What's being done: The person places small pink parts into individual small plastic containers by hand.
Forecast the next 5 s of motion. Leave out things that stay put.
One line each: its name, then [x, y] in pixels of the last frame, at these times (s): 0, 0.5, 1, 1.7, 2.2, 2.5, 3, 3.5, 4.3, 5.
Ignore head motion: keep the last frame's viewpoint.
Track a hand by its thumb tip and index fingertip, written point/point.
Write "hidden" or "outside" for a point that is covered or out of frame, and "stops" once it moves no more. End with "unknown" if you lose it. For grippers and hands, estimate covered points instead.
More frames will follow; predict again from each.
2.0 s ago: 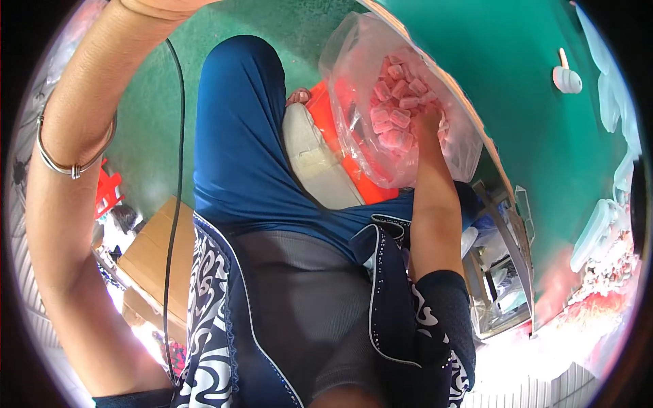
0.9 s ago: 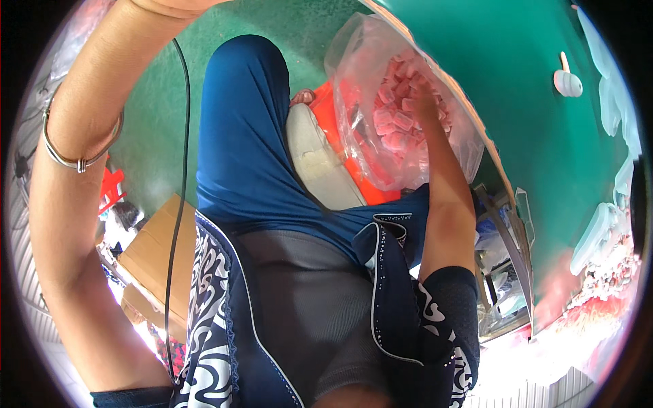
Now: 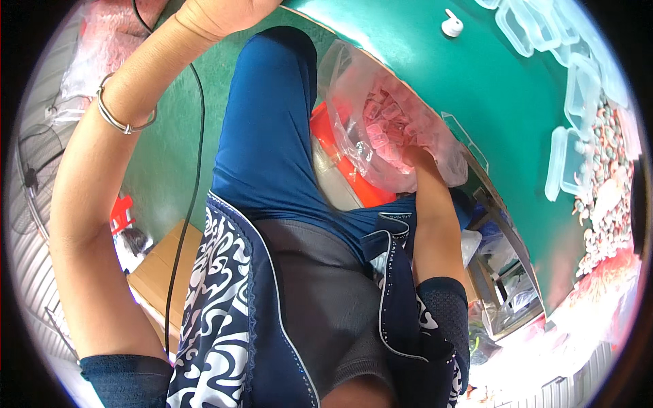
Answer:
clear hinged plastic container: [566, 163] [566, 163] [566, 163] [578, 177] [406, 153] hidden hidden hidden hidden hidden
clear hinged plastic container: [582, 92] [582, 92] [582, 92] [582, 92] [582, 92] [582, 92] [582, 92] [570, 126] [556, 130] [554, 126]
small pink and gray earplug: [452, 26] [452, 26] [452, 26] [452, 26] [452, 26] [452, 26] [452, 26] [452, 26] [479, 39] [478, 41]
coiled pink cord: hidden hidden [431, 156] [553, 218] [421, 195] [481, 242] [581, 197] [557, 177] [573, 201] [552, 110]
left hand: outside outside outside outside outside outside outside outside [462, 37]/[469, 26] [463, 42]/[466, 30]
right hand: [417, 156]/[417, 151] [405, 122]/[408, 110] [422, 153]/[417, 143] [549, 197]/[560, 197] [417, 187]/[424, 177] [475, 212]/[486, 205] [568, 167]/[597, 164] [551, 158]/[565, 158] [563, 175]/[584, 163] [543, 99]/[548, 80]

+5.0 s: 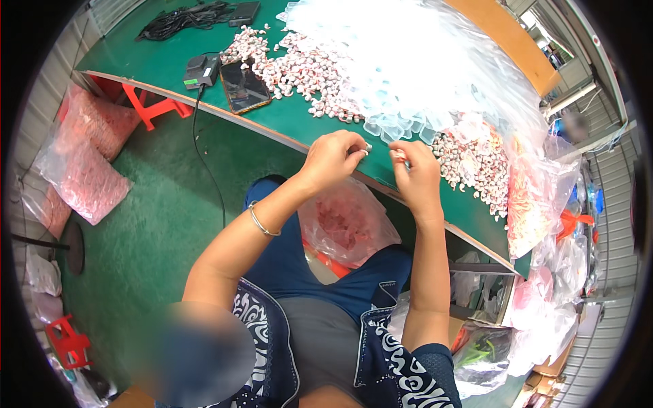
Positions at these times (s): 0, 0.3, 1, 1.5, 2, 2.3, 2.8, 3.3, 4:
coiled pink cord: [398, 155] [462, 182] [443, 181] [429, 193] [425, 186] [427, 173] [415, 169] [413, 171] hidden
left hand: [361, 153]/[361, 147] [361, 155]/[360, 149] [406, 160]/[405, 156] [401, 176]/[395, 171] [400, 178]/[403, 166] [403, 179]/[405, 168] [403, 177]/[403, 168] [402, 175]/[404, 164] [404, 172]/[408, 160]
right hand: [393, 155]/[392, 147] [453, 172]/[454, 168] [443, 178]/[445, 172] [421, 185]/[424, 179] [413, 185]/[417, 178] [422, 182]/[426, 167] [418, 176]/[421, 169] [426, 172]/[426, 160] [411, 180]/[417, 161]

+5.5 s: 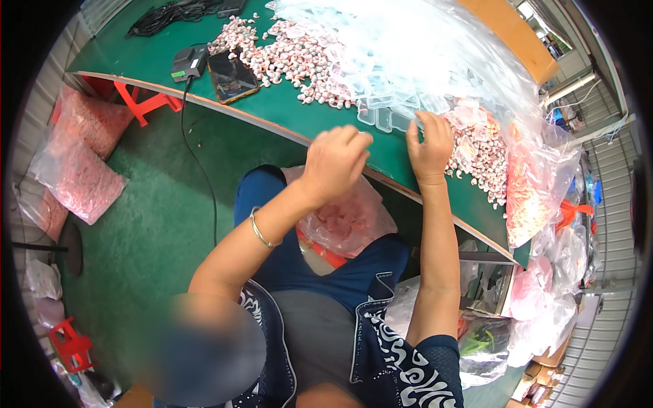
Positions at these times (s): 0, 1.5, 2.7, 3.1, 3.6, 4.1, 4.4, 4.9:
coiled pink cord: hidden hidden hidden [475, 147] [415, 174] [417, 175] [416, 177] hidden
left hand: [365, 153]/[367, 143] [410, 170]/[412, 166] [410, 186]/[413, 163] [408, 186]/[412, 160] [410, 190]/[411, 164] [412, 188]/[415, 162] [411, 187]/[414, 162] [415, 183]/[416, 168]
right hand: [412, 123]/[418, 111] [433, 165]/[434, 161] [493, 126]/[495, 127] [476, 155]/[475, 153] [429, 184]/[429, 177] [432, 180]/[432, 171] [433, 168]/[434, 159] [422, 187]/[429, 172]

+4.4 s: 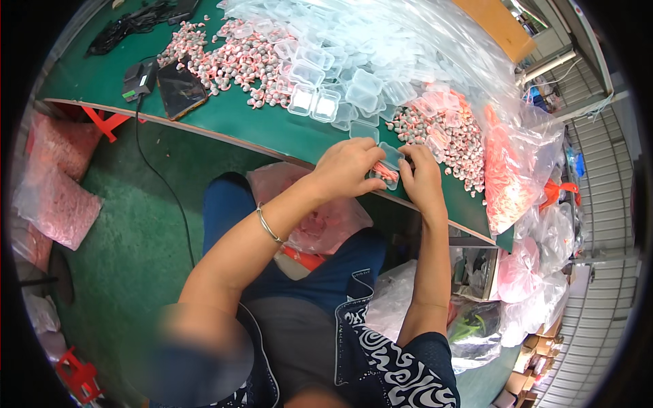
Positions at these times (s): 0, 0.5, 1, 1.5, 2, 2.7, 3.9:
clear hinged plastic container: [387, 166] [391, 173] [386, 180] [385, 182] [388, 181] [384, 186] hidden
left hand: [380, 184]/[381, 157] [384, 179]/[383, 163] [379, 181]/[373, 171] [382, 191]/[372, 177] [387, 194]/[376, 174] [385, 198]/[373, 180] [329, 236]/[321, 227]
right hand: [403, 160]/[403, 151] [392, 183]/[398, 166] [385, 181]/[389, 174] [385, 187]/[386, 177] [387, 182]/[390, 170] [384, 189]/[385, 177] [379, 180]/[379, 169]

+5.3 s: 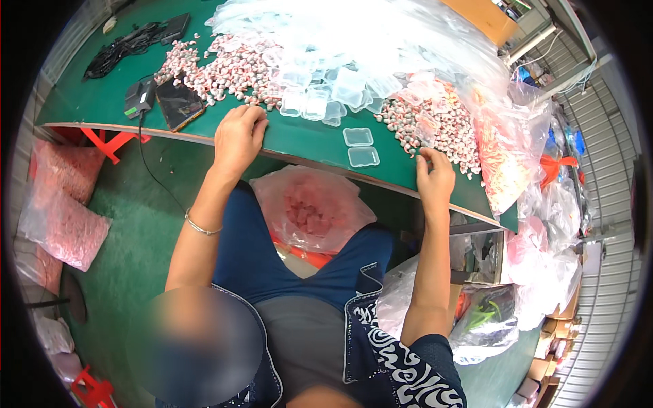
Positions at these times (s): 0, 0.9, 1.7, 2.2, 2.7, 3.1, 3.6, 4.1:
coiled pink cord: hidden hidden hidden hidden [411, 131] [366, 150] stops
left hand: [263, 123]/[260, 115] [357, 155]/[360, 150] [359, 166]/[359, 144] [359, 168]/[357, 149] [360, 168]/[361, 146] [361, 168]/[359, 145] [362, 167]/[360, 146] [364, 166]/[368, 124]
right hand: [419, 159]/[422, 153] [406, 153]/[409, 148] [432, 120]/[432, 116] [459, 102]/[455, 93] [411, 134]/[410, 126] [372, 151]/[375, 146] [387, 135]/[383, 127] [389, 145]/[391, 138]

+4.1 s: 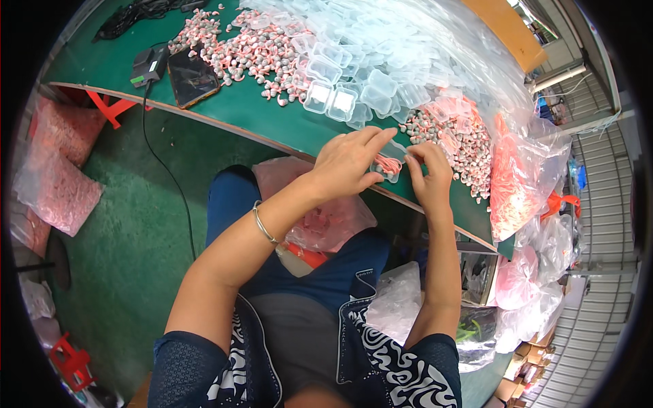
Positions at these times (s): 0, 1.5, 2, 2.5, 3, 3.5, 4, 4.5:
clear hinged plastic container: [389, 161] [390, 178] hidden hidden hidden hidden hidden hidden
clear container with pink cord: [448, 141] [448, 141] [448, 141] [449, 145] [377, 164] [374, 156] stops
left hand: [380, 176]/[392, 134] [388, 164]/[380, 159] [386, 164]/[376, 163] [387, 164]/[378, 162] [378, 147]/[379, 143] [336, 126]/[340, 119] [285, 104]/[282, 98] [290, 115]/[294, 108]
right hand: [407, 157]/[411, 150] [386, 181]/[393, 172] [356, 219]/[356, 214] [453, 147]/[456, 140] [386, 157]/[388, 150] [413, 161]/[414, 155] [413, 161]/[412, 153] [407, 160]/[410, 152]

